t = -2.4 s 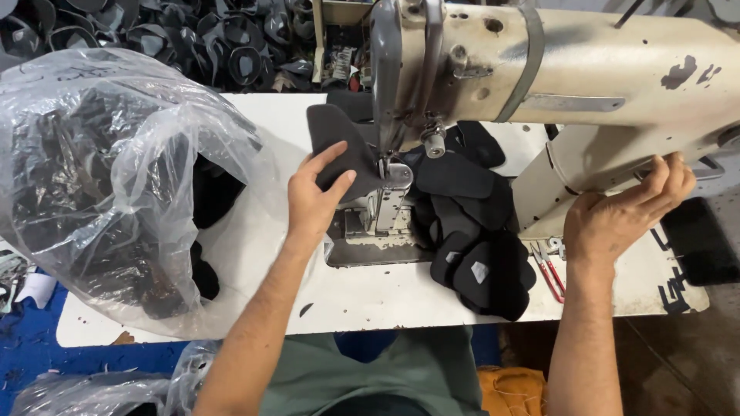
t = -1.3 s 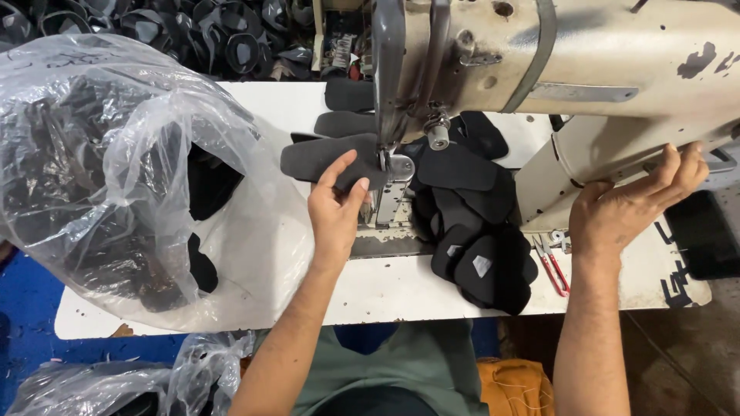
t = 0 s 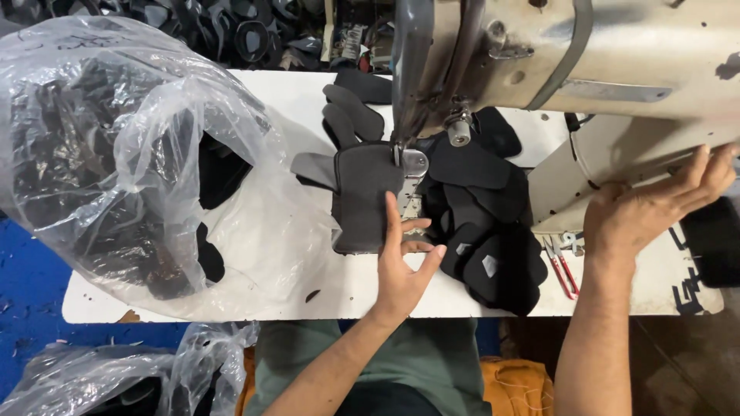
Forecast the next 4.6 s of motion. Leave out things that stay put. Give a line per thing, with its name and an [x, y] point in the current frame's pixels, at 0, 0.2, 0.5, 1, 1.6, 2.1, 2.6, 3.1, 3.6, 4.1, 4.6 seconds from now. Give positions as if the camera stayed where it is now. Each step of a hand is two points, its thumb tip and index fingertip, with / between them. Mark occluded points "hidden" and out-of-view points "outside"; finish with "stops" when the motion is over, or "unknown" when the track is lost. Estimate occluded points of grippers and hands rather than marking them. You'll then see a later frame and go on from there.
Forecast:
grey fabric shoe tongue: [367, 196] [365, 190] [371, 166] [386, 130] [377, 143] stops
black fabric piece with logo: [468, 165] [468, 165] [468, 165] [477, 169] [455, 208] [368, 255] [346, 265] [341, 254] [366, 266] [398, 265] [394, 248]
grey fabric shoe tongue: hidden hidden hidden hidden hidden hidden hidden [222, 162] [291, 240] [354, 263] [309, 245]
left hand: [441, 249]/[389, 194] [444, 238]/[390, 184] [440, 230]/[394, 178] [377, 174]/[363, 141] [388, 285]/[367, 252] [318, 238]/[314, 232] [241, 192]/[230, 185] [226, 180]/[223, 179] [265, 253]/[267, 241] [352, 281]/[352, 267] [314, 270]/[311, 254]
right hand: [620, 158]/[705, 146] [634, 183]/[699, 146] [624, 185]/[678, 158] [522, 211]/[531, 174] [448, 235]/[443, 230] [406, 267]/[406, 264] [388, 271]/[387, 261] [343, 292]/[337, 271] [361, 298]/[358, 282] [393, 295]/[422, 270] [413, 265]/[415, 250]

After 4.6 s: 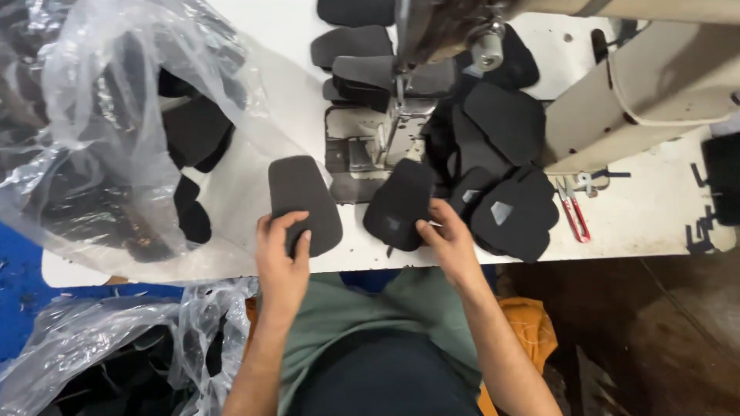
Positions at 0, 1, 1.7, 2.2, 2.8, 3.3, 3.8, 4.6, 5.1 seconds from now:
grey fabric shoe tongue: [304, 206] [381, 214] [375, 174] [370, 95] [369, 94] [368, 56] [351, 131] [347, 89] [363, 137]
left hand: [310, 234]/[306, 217] [377, 240]/[375, 226] [380, 212]/[378, 173] [367, 138]/[371, 91] [363, 133]/[372, 95] [368, 97]/[365, 56] [386, 167]/[373, 127] [392, 118]/[374, 80] [418, 208]/[380, 144]
right hand: [421, 225]/[423, 209] [401, 235]/[395, 221] [411, 189]/[412, 156] [427, 133]/[449, 82] [677, 132]/outside [700, 119]/outside [685, 135]/outside [703, 127]/outside [673, 123]/outside

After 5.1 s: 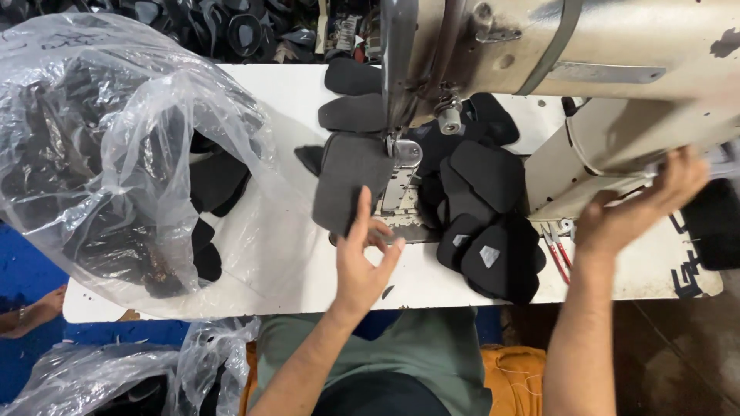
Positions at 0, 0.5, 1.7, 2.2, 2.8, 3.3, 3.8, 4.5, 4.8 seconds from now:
grey fabric shoe tongue: [350, 185] [352, 185] [366, 135] stops
black fabric piece with logo: [487, 174] [487, 174] [487, 199] [390, 261] [387, 262] [382, 256] hidden hidden hidden
grey fabric shoe tongue: hidden hidden hidden hidden [235, 200] [230, 230] [379, 247] [377, 242] [367, 218]
metal sewing machine lever: [696, 164] [695, 148] hidden hidden hidden hidden hidden hidden [697, 164]
left hand: [401, 243]/[366, 190] [419, 243]/[382, 188] [332, 257]/[333, 237] [242, 190]/[217, 161] [241, 216]/[226, 197] [219, 246]/[207, 240] [376, 271]/[375, 251] [376, 266]/[374, 245] [372, 254]/[375, 233]
right hand: [607, 168]/[667, 150] [625, 167]/[694, 136] [506, 201]/[512, 187] [416, 263]/[419, 254] [409, 267]/[409, 260] [408, 270]/[406, 255] [406, 264]/[397, 251] [399, 260]/[394, 245] [396, 237]/[392, 212]

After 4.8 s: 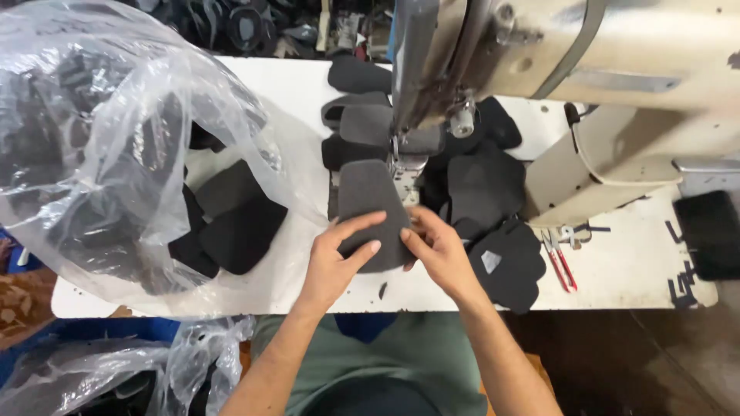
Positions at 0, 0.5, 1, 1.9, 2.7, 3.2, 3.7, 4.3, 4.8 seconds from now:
grey fabric shoe tongue: [373, 215] [369, 155] [372, 140] [365, 121] [350, 163] [348, 148] [368, 199] [373, 174] [368, 132]
metal sewing machine lever: [709, 165] [709, 165] [700, 180] [724, 165] [719, 160] [717, 158] [703, 184] [712, 163] [708, 152]
left hand: [378, 252]/[381, 230] [372, 188]/[376, 147] [369, 174]/[375, 143] [371, 154]/[365, 121] [382, 184]/[370, 156] [385, 171]/[370, 142] [420, 243]/[380, 192] [444, 239]/[398, 184] [353, 162]/[330, 127]
right hand: [403, 235]/[398, 209] [404, 177]/[430, 134] [634, 190]/[693, 164] [652, 190]/[721, 153] [643, 171]/[714, 153] [643, 166]/[717, 146] [632, 196]/[697, 162] [648, 181]/[720, 152] [630, 188]/[684, 152]

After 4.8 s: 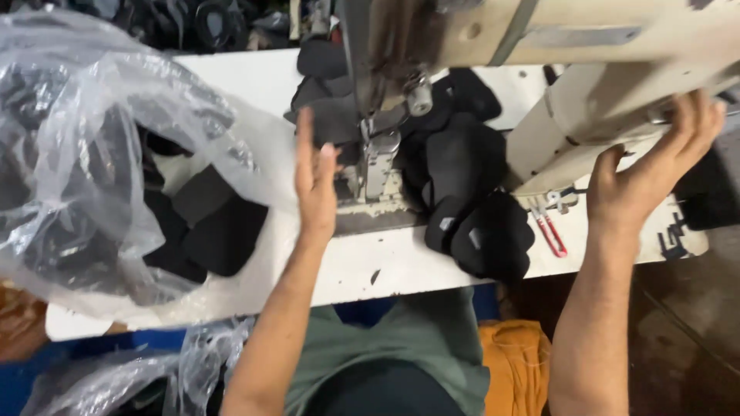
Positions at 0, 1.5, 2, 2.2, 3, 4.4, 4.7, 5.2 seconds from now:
black fabric piece with logo: [465, 159] [388, 233] hidden hidden hidden hidden hidden hidden
grey fabric shoe tongue: [225, 236] [226, 221] [379, 229] [379, 229] [369, 225] [340, 129] [340, 124] [326, 108]
metal sewing machine lever: [691, 113] hidden hidden hidden hidden [696, 124] [696, 127] [699, 119]
left hand: [329, 151]/[306, 117] [215, 252]/[207, 238] [373, 254]/[369, 240] [373, 253]/[369, 238] [365, 255]/[359, 236] [342, 162]/[347, 137] [342, 158]/[345, 130] [336, 146]/[331, 116]
right hand: [616, 157]/[666, 115] [414, 263]/[424, 230] [406, 257]/[402, 244] [410, 252]/[400, 243] [401, 245]/[397, 231] [619, 164]/[679, 118] stops

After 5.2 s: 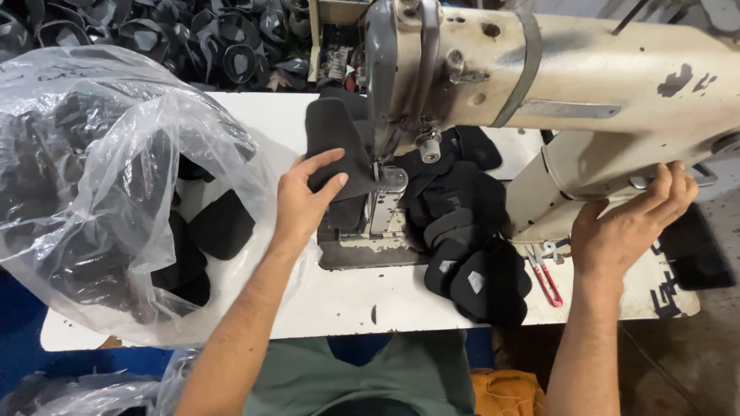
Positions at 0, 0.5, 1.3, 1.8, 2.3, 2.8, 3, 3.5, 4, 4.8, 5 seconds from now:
grey fabric shoe tongue: [340, 148] [328, 183] [328, 171] [349, 216] [353, 196] [347, 141] [366, 159] stops
grey fabric shoe tongue: [221, 225] [221, 225] [221, 225] [221, 225] [221, 225] [221, 225] [221, 225] [221, 225] [232, 218] [374, 265] [374, 265]
left hand: [345, 181]/[343, 155] [356, 219]/[349, 183] [375, 201]/[356, 170] [411, 280]/[369, 221] [420, 262]/[379, 207] [347, 176]/[332, 144] [361, 252]/[331, 217] [362, 306]/[342, 273] [248, 226]/[210, 189] [369, 288]/[364, 272] [367, 287]/[365, 273]
right hand: [606, 211]/[654, 173] [606, 212]/[653, 177] [610, 212]/[662, 177] [596, 204]/[657, 184] [615, 219]/[665, 175] [590, 205]/[603, 173] [468, 183]/[462, 162] [416, 153]/[415, 144] [518, 219]/[529, 215] [401, 285]/[392, 273] [403, 285]/[392, 272]

